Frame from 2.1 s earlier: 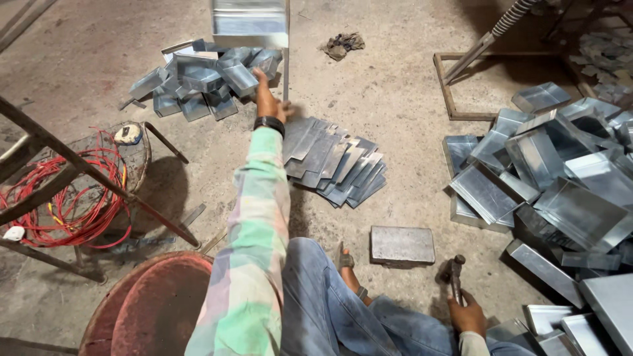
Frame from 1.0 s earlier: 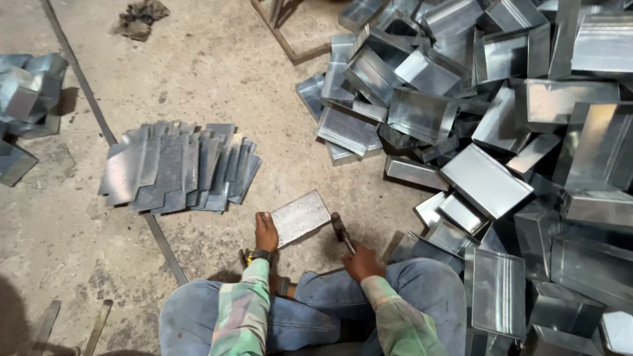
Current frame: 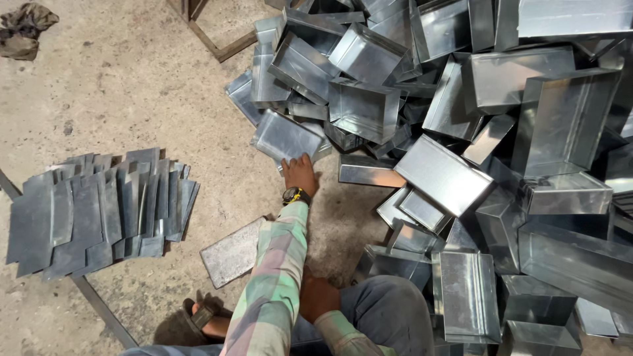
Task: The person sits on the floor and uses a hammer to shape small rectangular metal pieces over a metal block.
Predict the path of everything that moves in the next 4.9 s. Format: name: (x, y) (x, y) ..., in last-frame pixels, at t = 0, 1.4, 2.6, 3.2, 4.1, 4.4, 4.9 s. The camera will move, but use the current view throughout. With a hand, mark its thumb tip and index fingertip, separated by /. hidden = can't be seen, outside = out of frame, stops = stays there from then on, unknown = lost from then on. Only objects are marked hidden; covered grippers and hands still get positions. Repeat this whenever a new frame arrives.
ball-peen hammer: hidden (301, 227) (298, 244) (292, 242) (310, 237) (301, 252) (299, 247)
folded sheet-metal tray: (287, 138) (243, 227) (241, 231) (244, 250) (248, 238) (238, 230) (236, 228)
left hand: (320, 173)/(305, 158) (248, 226)/(221, 204) (250, 235)/(224, 205) (256, 255)/(233, 224) (253, 254)/(238, 235) (246, 245)/(219, 208) (241, 238)/(220, 207)
right hand: (297, 290)/(306, 265) (311, 262)/(316, 250) (302, 279)/(312, 279) (303, 269)/(312, 258) (314, 270)/(313, 263) (308, 301)/(305, 282) (311, 279)/(312, 273)

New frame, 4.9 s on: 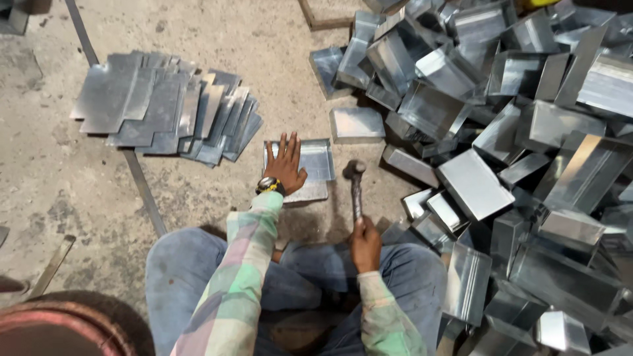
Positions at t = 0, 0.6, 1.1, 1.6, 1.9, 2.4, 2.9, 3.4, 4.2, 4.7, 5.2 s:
ball-peen hammer: (356, 191) (368, 175) (349, 188) (364, 180) (405, 190) (345, 184) (333, 186) (456, 234) (340, 190) (310, 173) (302, 197)
folded sheet-metal tray: (300, 162) (302, 176) (299, 182) (300, 167) (295, 178) (293, 177) (290, 178) (312, 179) (315, 175) (321, 174) (324, 173)
left hand: (303, 171)/(296, 139) (305, 192)/(301, 153) (303, 195)/(300, 160) (294, 160)/(295, 151) (302, 184)/(294, 166) (300, 183)/(292, 166) (297, 178)/(290, 164) (279, 189)/(269, 169) (285, 181)/(276, 172) (290, 192)/(277, 177) (288, 189)/(280, 177)
right hand: (359, 218)/(357, 216) (363, 212)/(360, 204) (351, 212)/(356, 206) (365, 212)/(360, 207) (390, 222)/(380, 212) (352, 211)/(351, 219) (343, 215)/(341, 227) (398, 245)/(384, 230) (332, 226)/(331, 235) (314, 213)/(320, 181) (311, 232)/(314, 207)

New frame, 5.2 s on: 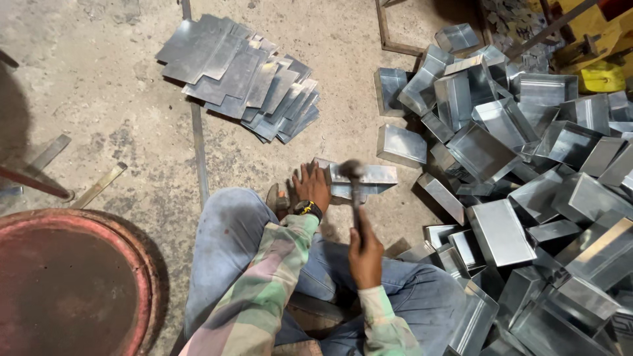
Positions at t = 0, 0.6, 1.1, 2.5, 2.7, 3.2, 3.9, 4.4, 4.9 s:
ball-peen hammer: (355, 193) (356, 201) (385, 200) (572, 232) (453, 201) (409, 195) (441, 192) (370, 185) (399, 183)
folded sheet-metal tray: (362, 179) (362, 176) (353, 175) (350, 172) (348, 173) (348, 172) (374, 182) (364, 177) (364, 179)
left hand: (324, 183)/(319, 170) (322, 177)/(318, 165) (326, 170)/(322, 152) (341, 172)/(343, 167) (339, 175)/(342, 166) (341, 174)/(342, 165) (345, 192)/(342, 178) (341, 190)/(334, 175) (339, 185)/(337, 167)
right hand: (353, 227)/(363, 205) (354, 238)/(362, 219) (374, 239)/(388, 219) (501, 244)/(545, 247) (417, 224)/(433, 214) (393, 234)/(406, 216) (428, 243)/(446, 218) (378, 226)/(383, 203) (402, 227)/(409, 206)

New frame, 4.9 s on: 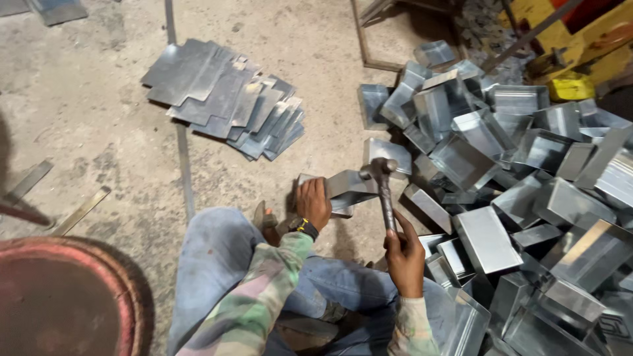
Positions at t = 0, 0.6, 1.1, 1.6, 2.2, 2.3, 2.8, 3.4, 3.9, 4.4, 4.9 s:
ball-peen hammer: (384, 191) (403, 208) (465, 213) (366, 199) (363, 208) (360, 207) (385, 208) (395, 206) (363, 233) (362, 226) (361, 220)
rectangular metal block: (329, 200) (329, 200) (329, 200) (329, 200) (329, 200) (329, 200) (329, 200) (329, 200) (328, 192) (353, 196) (353, 196)
folded sheet-metal tray: (349, 188) (346, 193) (353, 194) (348, 193) (350, 188) (351, 190) (325, 157) outside (140, 22) stops
folded sheet-metal tray: hidden hidden hidden hidden hidden hidden hidden hidden (428, 274) (428, 274) (438, 257)
left hand: (327, 196)/(324, 178) (309, 189)/(294, 166) (318, 203)/(313, 188) (313, 202)/(309, 184) (316, 200)/(311, 184) (315, 200)/(310, 186) (306, 169)/(304, 179) (271, 125)/(258, 126) (307, 177)/(294, 164) (397, 219)/(398, 196) (412, 220)/(417, 206)
right hand: (389, 234)/(395, 213) (396, 242)/(405, 225) (418, 251)/(440, 233) (375, 237)/(382, 215) (364, 243)/(374, 224) (360, 242)/(371, 223) (382, 239)/(391, 224) (389, 237)/(398, 225) (355, 249)/(363, 245) (345, 247)/(353, 240) (346, 243)/(352, 234)

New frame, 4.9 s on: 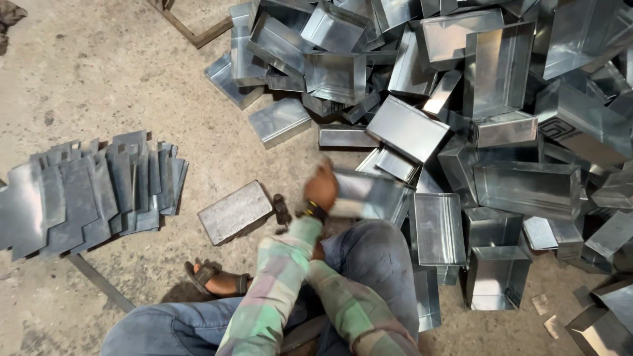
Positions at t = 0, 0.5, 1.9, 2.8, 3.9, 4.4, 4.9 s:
ball-peen hammer: (283, 212) (284, 217) (311, 182) (276, 196) (314, 191) (297, 182) (273, 197)
folded sheet-metal tray: (366, 196) (225, 206) (227, 188) (234, 216) (225, 189) (225, 197) (228, 218)
left hand: (329, 175)/(325, 159) (190, 206)/(176, 197) (240, 182)/(213, 164) (252, 217)/(227, 190) (246, 197)/(218, 167) (249, 204)/(221, 171) (249, 219)/(223, 186)
right hand: (283, 244)/(285, 230) (290, 241)/(294, 230) (308, 223)/(311, 205) (292, 217)/(295, 202) (300, 228)/(299, 207) (301, 223)/(299, 211) (283, 219)/(287, 209)

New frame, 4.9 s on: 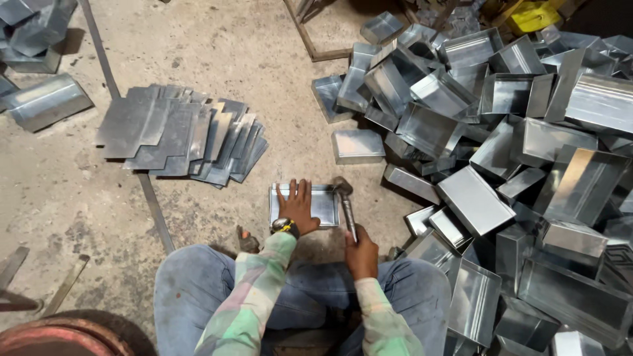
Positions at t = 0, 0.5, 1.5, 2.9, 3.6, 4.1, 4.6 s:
ball-peen hammer: (346, 206) (377, 200) (461, 246) (363, 200) (363, 204) (388, 199) (358, 202)
left hand: (314, 216)/(306, 179) (303, 190)/(305, 185) (283, 208)/(271, 190) (291, 189)/(293, 179) (280, 197)/(265, 179) (296, 202)/(297, 194) (297, 204)/(295, 191)
right hand: (348, 228)/(353, 221) (371, 234)/(368, 226) (402, 263)/(400, 248) (358, 234)/(363, 229) (363, 239)/(372, 216) (378, 246)/(396, 220) (357, 238)/(367, 216)

